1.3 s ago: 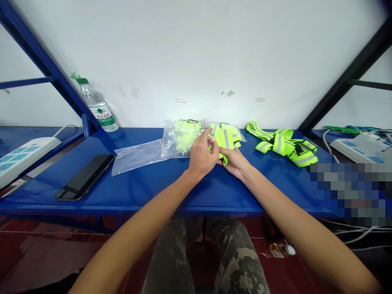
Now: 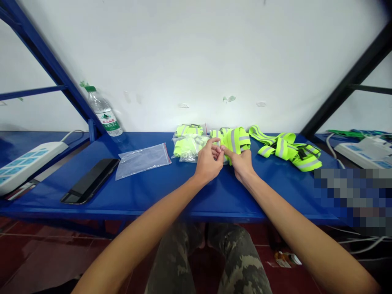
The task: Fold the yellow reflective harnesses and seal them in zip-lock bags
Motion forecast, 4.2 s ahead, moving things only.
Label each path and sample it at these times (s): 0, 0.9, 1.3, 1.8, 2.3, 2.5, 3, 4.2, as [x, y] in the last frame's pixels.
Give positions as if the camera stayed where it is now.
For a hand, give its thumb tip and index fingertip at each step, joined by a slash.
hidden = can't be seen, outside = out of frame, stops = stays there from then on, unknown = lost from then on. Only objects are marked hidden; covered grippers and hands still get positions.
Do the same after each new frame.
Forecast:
folded yellow reflective harness: [234, 141] [229, 142] [230, 142] [227, 141] [224, 140] [223, 140] [219, 141] [215, 143]
clear zip-lock bag: [196, 149] [197, 147] [199, 146] [200, 144] [203, 146] [204, 146] [206, 145] [210, 145]
left hand: [223, 153]/[221, 141] [215, 161]/[218, 135] [223, 161]/[222, 137] [219, 155]/[218, 134] [221, 155]/[231, 134] [219, 153]/[231, 134] [214, 148]/[224, 130] [214, 147]/[222, 132]
right hand: [220, 147]/[225, 142] [220, 151]/[224, 143] [221, 148]/[226, 143] [218, 148]/[221, 142] [216, 154]/[220, 151] [221, 153]/[221, 149] [220, 160]/[220, 148] [218, 158]/[218, 151]

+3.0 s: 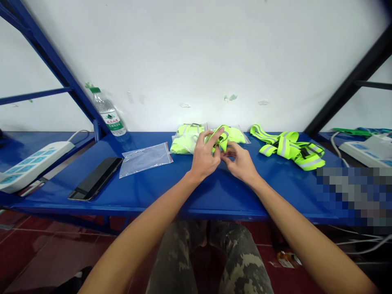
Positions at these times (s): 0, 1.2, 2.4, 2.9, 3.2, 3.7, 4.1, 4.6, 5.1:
folded yellow reflective harness: [219, 140] [215, 142] [221, 149] [221, 148] [222, 149] [223, 145] [220, 138] [225, 141] [227, 138]
clear zip-lock bag: [207, 145] [210, 144] [218, 142] [218, 144] [220, 145] [221, 143] [221, 141] [225, 143] [228, 140]
left hand: [215, 147]/[224, 129] [215, 146]/[223, 131] [232, 156]/[224, 137] [231, 158]/[219, 137] [223, 156]/[222, 138] [226, 155]/[222, 139] [222, 152]/[224, 151] [223, 158]/[227, 150] [241, 159]/[240, 150]
right hand: [220, 158]/[220, 147] [219, 157]/[218, 150] [230, 148]/[231, 141] [229, 149]/[229, 145] [231, 146]/[232, 144] [235, 147]/[236, 143] [235, 148]/[232, 146] [244, 146]/[243, 147] [243, 144]/[245, 149]

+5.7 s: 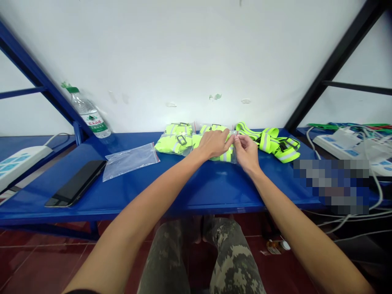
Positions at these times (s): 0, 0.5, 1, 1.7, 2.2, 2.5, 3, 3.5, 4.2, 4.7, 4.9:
folded yellow reflective harness: [214, 147] [207, 157] [203, 157] [206, 160] [207, 163] [208, 164] [207, 164] [207, 161] [204, 161] [206, 163] [207, 164]
clear zip-lock bag: [216, 147] [208, 156] [203, 157] [206, 159] [207, 162] [208, 163] [207, 163] [207, 161] [204, 161] [206, 163] [207, 164]
left hand: [233, 136]/[225, 136] [219, 133]/[219, 135] [211, 133]/[211, 132] [216, 140]/[216, 132] [218, 146]/[219, 135] [219, 147]/[220, 135] [218, 147]/[217, 132] [216, 143]/[212, 130] [211, 143]/[209, 132] [214, 147]/[215, 136] [215, 148]/[216, 137]
right hand: [232, 137]/[232, 138] [220, 147]/[220, 154] [216, 147]/[218, 150] [218, 150]/[220, 143] [217, 151]/[221, 145] [217, 149]/[220, 146] [217, 150]/[220, 156] [219, 147]/[227, 158] [221, 150]/[223, 156] stops

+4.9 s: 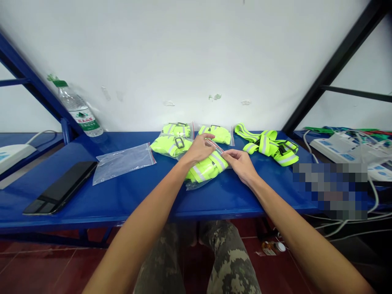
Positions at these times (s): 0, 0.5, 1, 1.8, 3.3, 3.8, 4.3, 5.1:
left hand: [215, 150]/[216, 139] [218, 153]/[219, 141] [217, 145]/[211, 134] [217, 146]/[211, 136] [207, 139]/[201, 131] [208, 139]/[202, 130] [213, 141]/[209, 133] [221, 142]/[211, 136]
right hand: [220, 153]/[220, 157] [219, 154]/[220, 158] [221, 153]/[221, 157] [220, 153]/[221, 158] [225, 150]/[233, 162] [225, 151]/[226, 158] [224, 153]/[224, 156] [221, 152]/[225, 163]

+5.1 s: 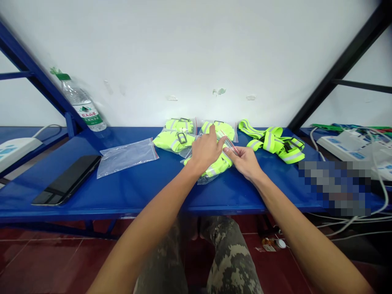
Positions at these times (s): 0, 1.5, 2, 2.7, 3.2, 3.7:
folded yellow reflective harness: [212, 162] hidden [212, 130] [216, 129] stops
clear zip-lock bag: [212, 161] hidden [214, 130] [217, 129] stops
empty clear zip-lock bag: [127, 157] [127, 157] [127, 157] [135, 154] [163, 143] [189, 149]
left hand: [225, 138]/[214, 131] [187, 165]/[184, 134] [192, 144]/[186, 130] [163, 154]/[153, 132] [183, 141]/[185, 133] [233, 150]/[237, 146]

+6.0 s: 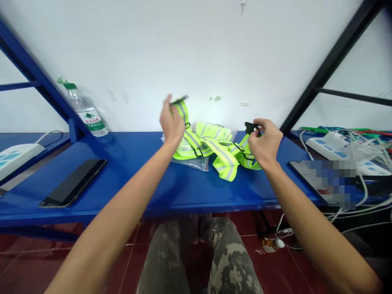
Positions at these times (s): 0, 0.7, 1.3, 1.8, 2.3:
loose yellow reflective harness with black buckles: [220, 153] [225, 165] [217, 148] [219, 123] [207, 138]
left hand: [174, 96]/[172, 84] [211, 155]/[215, 140] [208, 98]/[206, 85] [178, 79]/[175, 76] [165, 101]/[161, 100]
right hand: [261, 130]/[258, 116] [235, 164]/[223, 146] [216, 148]/[211, 139] [243, 104]/[245, 105] [250, 111]/[250, 119]

